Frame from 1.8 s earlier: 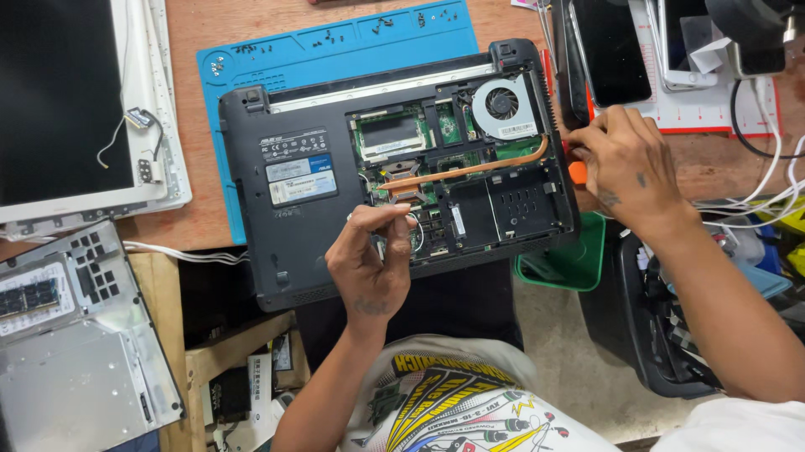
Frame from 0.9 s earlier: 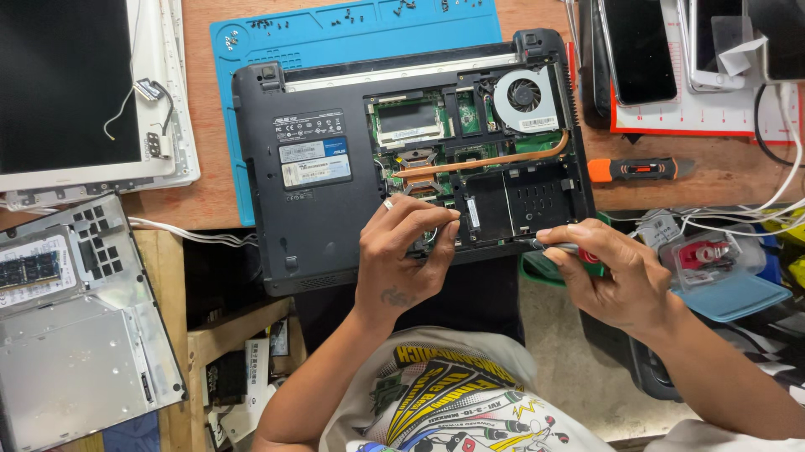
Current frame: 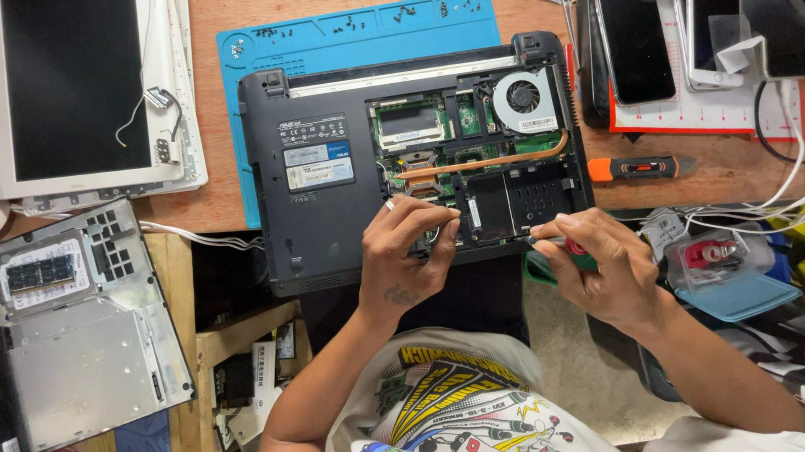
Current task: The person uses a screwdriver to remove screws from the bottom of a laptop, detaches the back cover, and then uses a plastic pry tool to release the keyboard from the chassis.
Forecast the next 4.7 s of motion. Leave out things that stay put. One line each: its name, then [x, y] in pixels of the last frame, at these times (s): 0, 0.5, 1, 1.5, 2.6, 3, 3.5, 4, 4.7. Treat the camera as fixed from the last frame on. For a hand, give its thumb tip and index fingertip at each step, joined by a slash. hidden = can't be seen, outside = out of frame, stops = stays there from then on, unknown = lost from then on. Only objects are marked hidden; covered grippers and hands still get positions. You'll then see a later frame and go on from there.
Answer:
silver precision screwdriver with red cap: [556, 241] [538, 240] [541, 244] [542, 244] [555, 236] [553, 235] [549, 241] [562, 234] [567, 230]
right hand: [536, 244]/[564, 216] [521, 245]/[544, 218] [528, 258]/[546, 235] [527, 254]/[551, 227] [549, 249]/[575, 222] [542, 252]/[573, 223] [528, 253]/[567, 223] [552, 249]/[588, 220] [553, 245]/[589, 212]

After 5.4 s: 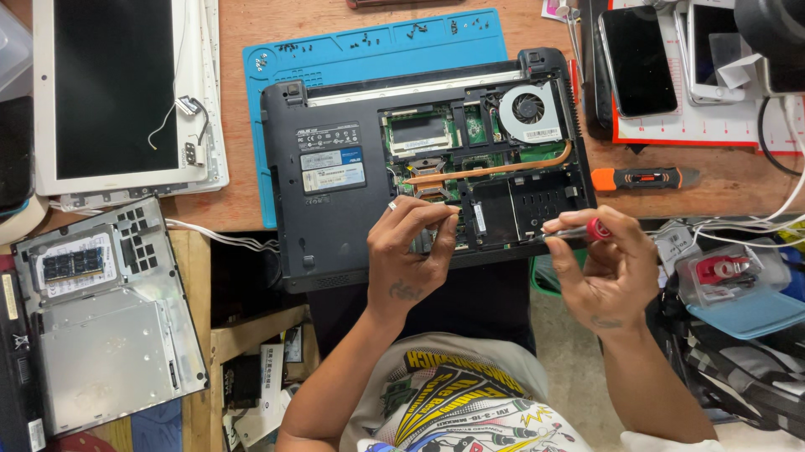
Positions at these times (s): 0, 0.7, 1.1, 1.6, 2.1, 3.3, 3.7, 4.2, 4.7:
silver precision screwdriver with red cap: [572, 232] [573, 234] [564, 233] [561, 237] [564, 234] [563, 237] [567, 236] [568, 238] [591, 236]
left hand: [454, 218]/[454, 211] [455, 218]/[455, 211] [455, 218]/[455, 211] [454, 217]/[454, 212] [455, 218]/[455, 211] [455, 218]/[455, 211] [455, 219]/[455, 213] [456, 219]/[456, 212] [495, 242]/[489, 224]
right hand: [554, 246]/[602, 209] [553, 248]/[599, 213] [547, 246]/[591, 212] [541, 246]/[583, 212] [552, 245]/[590, 211] [552, 247]/[585, 211] [564, 246]/[595, 211] [562, 245]/[592, 213] [590, 243]/[634, 208]

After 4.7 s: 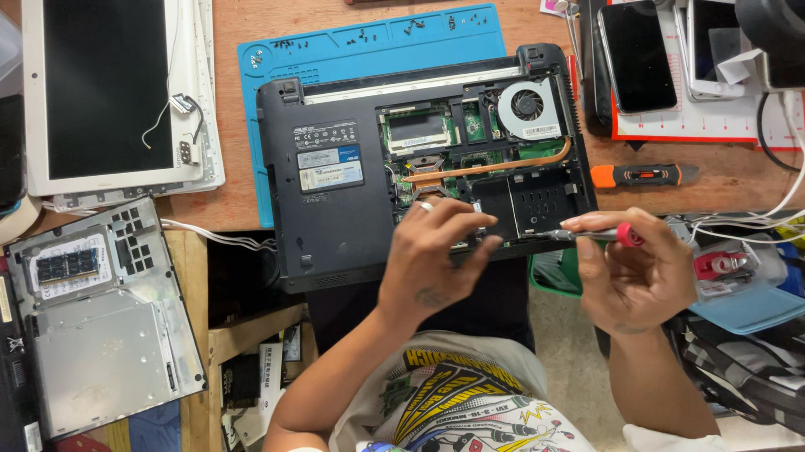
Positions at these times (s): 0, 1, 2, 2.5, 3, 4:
silver precision screwdriver with red cap: [591, 235] [646, 207] [708, 195] [706, 166] [639, 141] [637, 153]
left hand: [494, 240]/[488, 222] [447, 7]/[434, 7] unknown
right hand: [590, 241]/[636, 206] [642, 211]/[705, 181] [698, 202]/[781, 169] [690, 171]/[723, 153] [656, 149]/[652, 134] [480, 272]/[483, 235]

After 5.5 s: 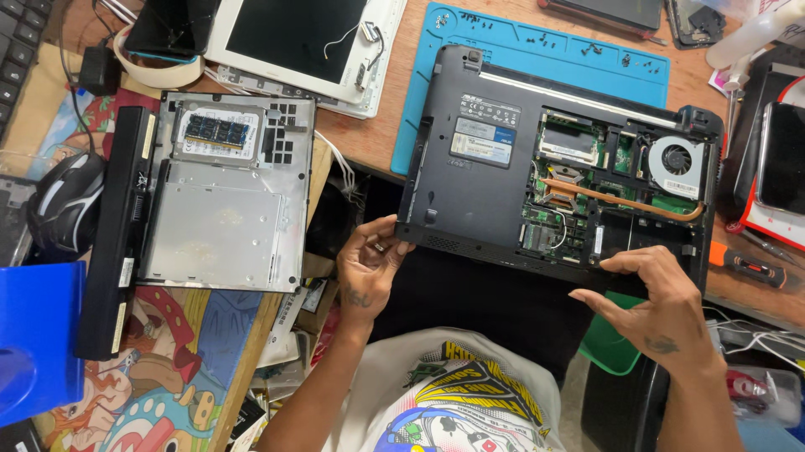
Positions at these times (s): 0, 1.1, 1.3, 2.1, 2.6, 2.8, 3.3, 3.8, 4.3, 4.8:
black ASUS laptop with exposed internals: [560, 173] [568, 174] [574, 180] [580, 186] [575, 185] [582, 184] [586, 188] [593, 180] [591, 164] [591, 154]
left hand: [409, 244]/[398, 219] [401, 239]/[403, 223] [399, 238]/[403, 224] [398, 239]/[408, 208] [391, 250]/[407, 218] [393, 248]/[413, 226] [393, 245]/[398, 192] [392, 241]/[397, 217] [396, 235]/[402, 216] [399, 229]/[400, 215]
right hand: [579, 295]/[609, 266] [583, 288]/[615, 269] [579, 291]/[620, 264] [403, 271]/[392, 231] [394, 272]/[396, 225] [395, 270]/[401, 229] [394, 276]/[404, 220] [369, 202]/[423, 175] [379, 170]/[404, 154] [382, 166]/[406, 161]

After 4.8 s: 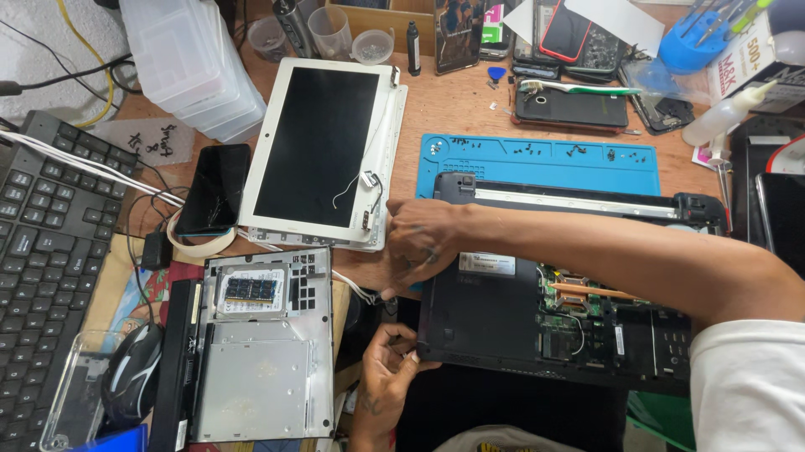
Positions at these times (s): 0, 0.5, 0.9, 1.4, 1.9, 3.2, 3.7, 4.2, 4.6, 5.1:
black ASUS laptop with exposed internals: [576, 276] [574, 271] [571, 273] [568, 272] [569, 274] [596, 310] [592, 306] [593, 301] [591, 294] [589, 290]
left hand: [419, 351]/[418, 335] [419, 350]/[416, 342] [419, 353]/[417, 344] [422, 353]/[418, 348] [423, 358]/[416, 344] [468, 384]/[459, 345] [527, 392]/[515, 354] [554, 385]/[556, 368] [557, 385]/[559, 357] [566, 383]/[551, 349]
right hand: [394, 303]/[415, 285] [403, 305]/[415, 279] [403, 302]/[413, 278] [398, 300]/[414, 279] [400, 263]/[428, 248] [551, 408]/[556, 398] [554, 409]/[557, 393] [573, 421]/[556, 402] [640, 417]/[618, 400] [728, 428]/[704, 398]

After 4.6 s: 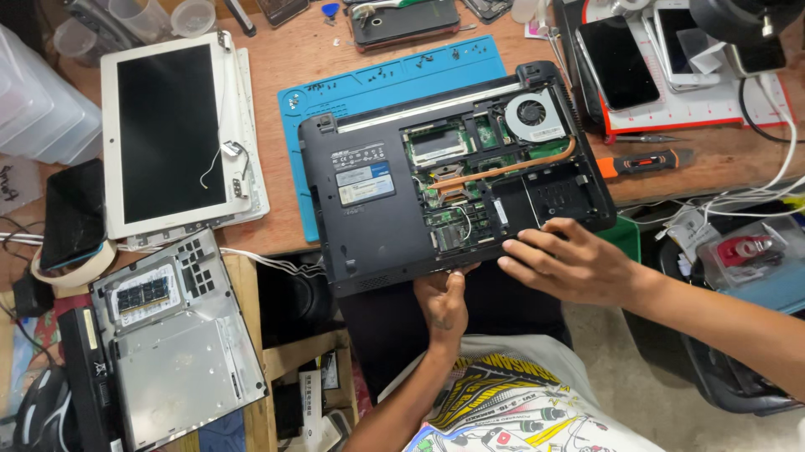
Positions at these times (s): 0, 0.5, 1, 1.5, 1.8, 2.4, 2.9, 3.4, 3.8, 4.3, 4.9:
black ASUS laptop with exposed internals: [455, 180] [454, 177] [456, 176] [460, 171] [462, 165] [451, 177] [452, 175] [447, 178] [439, 185] [452, 187] [452, 193]
left hand: [461, 274]/[456, 249] [465, 268]/[448, 245] [550, 295]/[548, 280] [578, 239]/[586, 215] [577, 233]/[582, 209] [576, 234]/[583, 206] [577, 238]/[585, 204] [571, 238]/[580, 209] stops
right hand: [527, 267]/[499, 259] [597, 246]/[568, 229] [593, 249]/[570, 233] [596, 247]/[592, 233] [609, 232]/[610, 215] [617, 213]/[606, 208] [611, 200]/[600, 202] [581, 200]/[585, 183] [582, 192]/[582, 178] [585, 182]/[586, 182] [607, 217]/[611, 217]

